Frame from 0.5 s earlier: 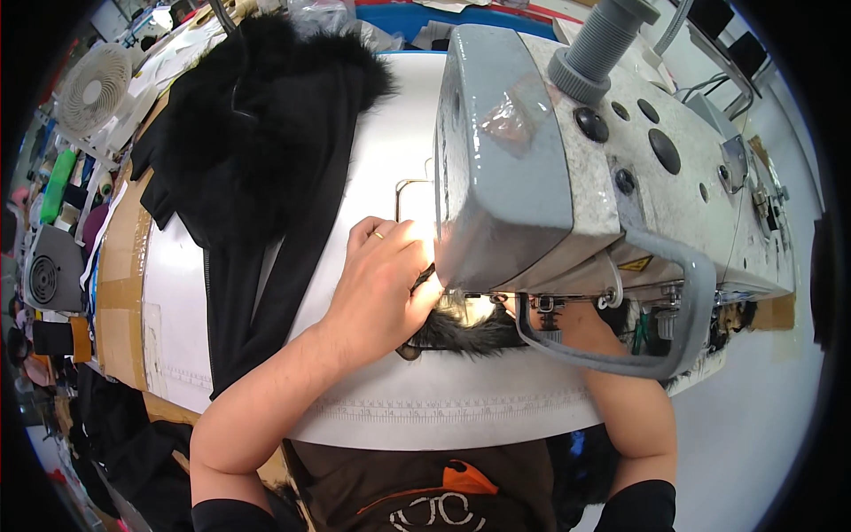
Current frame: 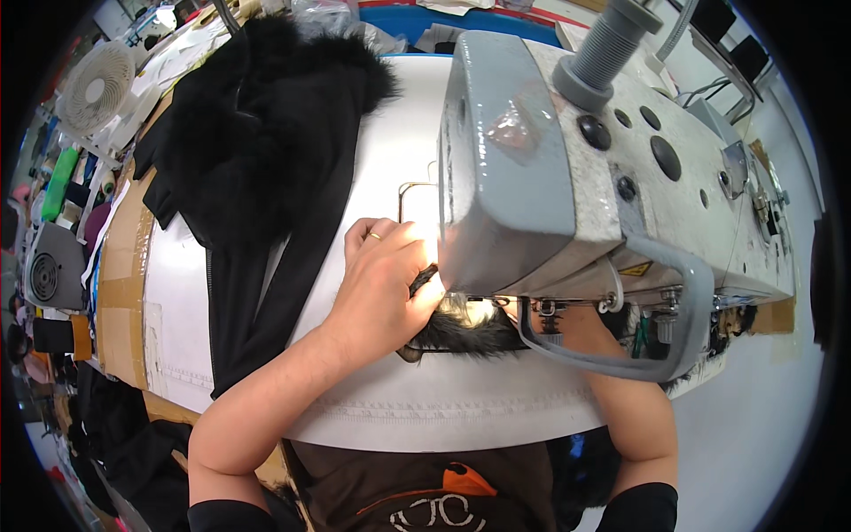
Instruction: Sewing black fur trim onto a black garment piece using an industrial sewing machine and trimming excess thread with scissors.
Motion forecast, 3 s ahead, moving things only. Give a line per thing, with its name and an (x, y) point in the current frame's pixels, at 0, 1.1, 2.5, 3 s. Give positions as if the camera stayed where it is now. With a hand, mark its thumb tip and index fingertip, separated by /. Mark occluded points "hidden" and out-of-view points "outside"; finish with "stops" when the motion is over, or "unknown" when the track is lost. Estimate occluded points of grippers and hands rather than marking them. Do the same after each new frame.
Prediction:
black fur trim piece: (468, 327) (454, 321) (427, 313) (580, 404)
left hand: (428, 287)/(425, 283) (422, 276)/(415, 268) (413, 280)/(408, 260) (421, 300)/(412, 294)
right hand: (529, 282)/(535, 275) (508, 299)/(510, 291) (450, 294)/(465, 279) (604, 379)/(608, 363)

